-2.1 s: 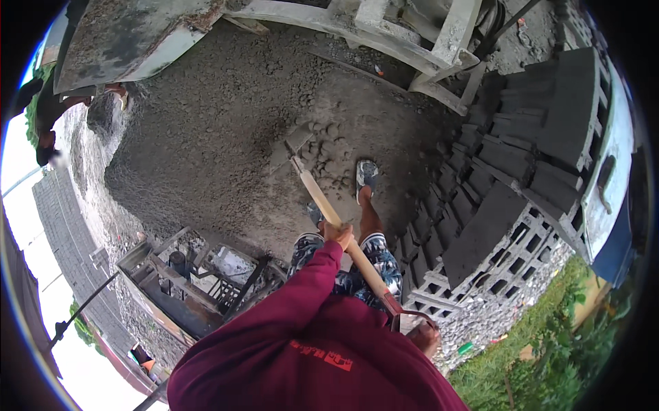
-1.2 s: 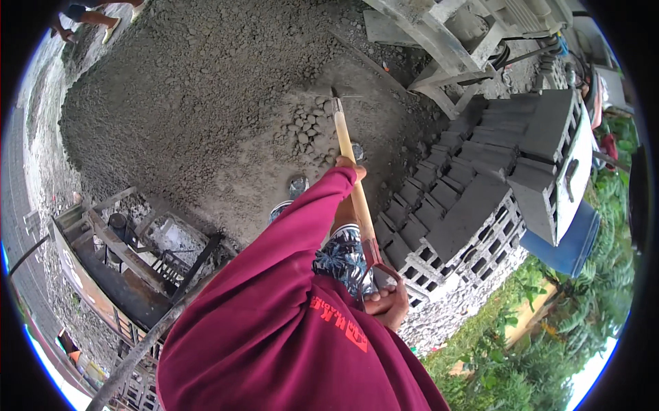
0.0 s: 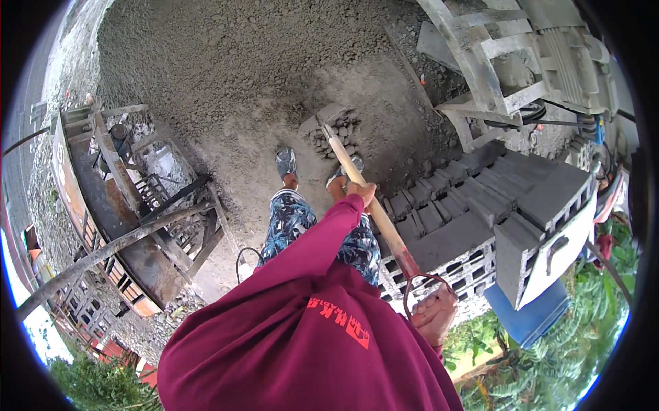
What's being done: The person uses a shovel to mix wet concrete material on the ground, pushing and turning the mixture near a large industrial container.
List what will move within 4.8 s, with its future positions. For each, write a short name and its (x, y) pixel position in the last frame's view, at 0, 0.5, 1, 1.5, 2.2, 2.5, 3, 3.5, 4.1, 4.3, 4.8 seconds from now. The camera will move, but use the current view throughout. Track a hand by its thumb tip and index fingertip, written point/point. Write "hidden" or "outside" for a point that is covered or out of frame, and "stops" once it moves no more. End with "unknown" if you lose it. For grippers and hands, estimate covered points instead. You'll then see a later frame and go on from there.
wooden shovel with red D-grip: (366, 195) (385, 194) (337, 191) (338, 237) (293, 269) (317, 205) (333, 119) (312, 121) (299, 228) (211, 331) (228, 302)
heap of grey concrete lumps: (336, 135) (340, 139) (340, 139) (340, 139) (340, 139) (349, 129) (318, 17) (253, 73) (277, 221) (192, 351) hidden
left hand: (372, 183)/(366, 192) (394, 195)/(379, 190) (357, 190)/(347, 181) (353, 219)/(349, 220) (297, 261)/(294, 260) (329, 190)/(325, 189) (343, 109)/(339, 112) (333, 114)/(330, 123) (301, 214)/(307, 213) (205, 322)/(211, 320) (237, 293)/(242, 287)
right hand: (446, 287)/(439, 299) (428, 325)/(437, 321) (246, 272)/(266, 274) (269, 351)/(292, 352) (280, 361)/(276, 354) (295, 297)/(290, 296) (360, 275)/(352, 275) (419, 140)/(418, 149) (335, 177)/(340, 183) (244, 280)/(249, 283) (197, 302)/(197, 288)

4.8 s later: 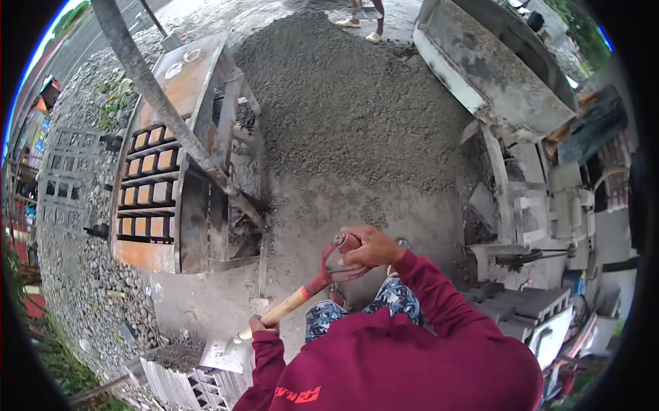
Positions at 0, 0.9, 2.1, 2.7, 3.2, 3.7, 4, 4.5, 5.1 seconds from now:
wooden shovel with red D-grip: (283, 307) (457, 192) (465, 129) (435, 152) (401, 166) (419, 142) (460, 208) (487, 155) (462, 153)
left hand: (257, 314)/(263, 312) (451, 206)/(449, 209) (410, 152)/(409, 157) (431, 141)/(430, 143) (399, 148)/(398, 152) (391, 124)/(388, 125) (448, 203)/(445, 205) (472, 168)/(471, 169) (445, 158)/(440, 173)
right hand: (345, 262)/(351, 250) (493, 276)/(488, 270) (493, 180)/(493, 182) (469, 218)/(469, 220) (463, 256)/(461, 258) (491, 223)/(485, 224) (517, 297)/(508, 294) (535, 181)/(527, 180) (481, 209)/(479, 210)

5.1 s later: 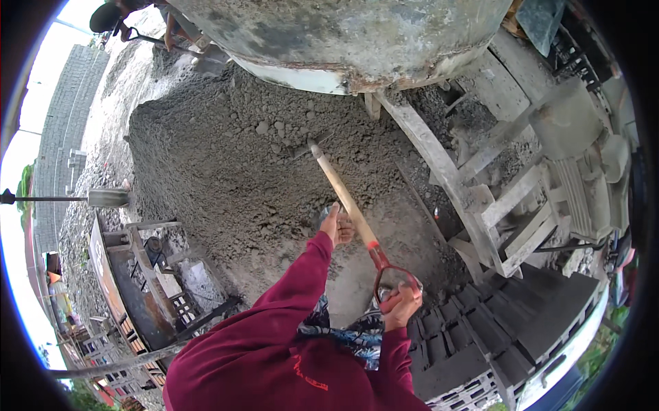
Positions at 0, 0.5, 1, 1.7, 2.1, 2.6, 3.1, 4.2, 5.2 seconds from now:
wooden shovel with red D-grip: (345, 197) (349, 204) (297, 240) (337, 297) (399, 273) (372, 179) (372, 200) (289, 244) (319, 182)
left hand: (336, 204)/(349, 217) (346, 176)/(346, 180) (287, 215)/(289, 218) (334, 266)/(333, 265) (402, 247)/(400, 249) (380, 166)/(379, 167) (375, 174)/(367, 180) (270, 218)/(270, 224) (347, 179)/(349, 182)
right hand: (405, 285)/(405, 283) (416, 304)/(417, 306) (419, 307)/(413, 308) (452, 399)/(447, 389) (448, 375)/(451, 354) (409, 240)/(421, 220) (406, 291)/(407, 285) (422, 305)/(418, 305) (402, 258)/(395, 268)

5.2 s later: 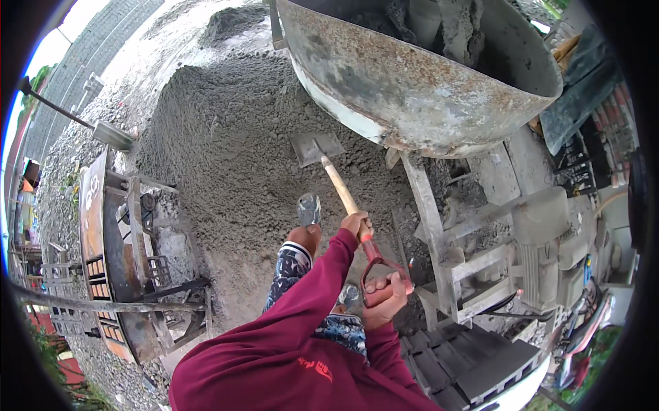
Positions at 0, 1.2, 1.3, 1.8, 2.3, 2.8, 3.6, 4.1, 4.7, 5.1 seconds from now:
wooden shovel with red D-grip: (351, 209) (343, 172) (345, 176) (349, 221) (296, 229) (319, 279) (387, 208) (385, 193) (362, 213) (360, 224)
left hand: (366, 213)/(365, 216) (343, 149)/(345, 153) (341, 150)/(342, 152) (345, 199)/(345, 202) (274, 208)/(268, 214) (312, 253)/(311, 254) (392, 201)/(391, 203) (374, 187)/(378, 198) (359, 183)/(357, 192) (362, 204)/(361, 206)
right hand: (400, 276)/(393, 282) (403, 251)/(407, 254) (403, 250)/(406, 253) (424, 306)/(427, 306) (395, 287)/(395, 290) (416, 368)/(410, 368) (465, 255)/(456, 258) (428, 235)/(427, 235) (388, 300)/(389, 302) (410, 323)/(409, 323)

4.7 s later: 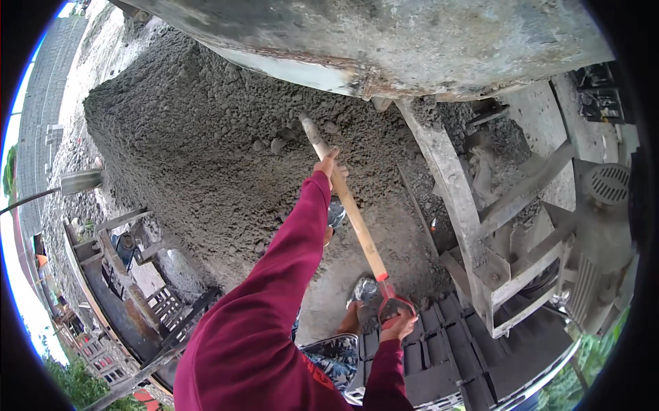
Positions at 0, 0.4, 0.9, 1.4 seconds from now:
wooden shovel with red D-grip: (343, 193) (342, 215) (267, 277) (296, 353)
left hand: (327, 150)/(329, 159) (339, 181)/(338, 185) (236, 245)/(234, 249) (289, 319)/(287, 316)
right hand: (403, 305)/(404, 306) (431, 336)/(430, 335) (404, 334)/(398, 338) outside/(410, 407)

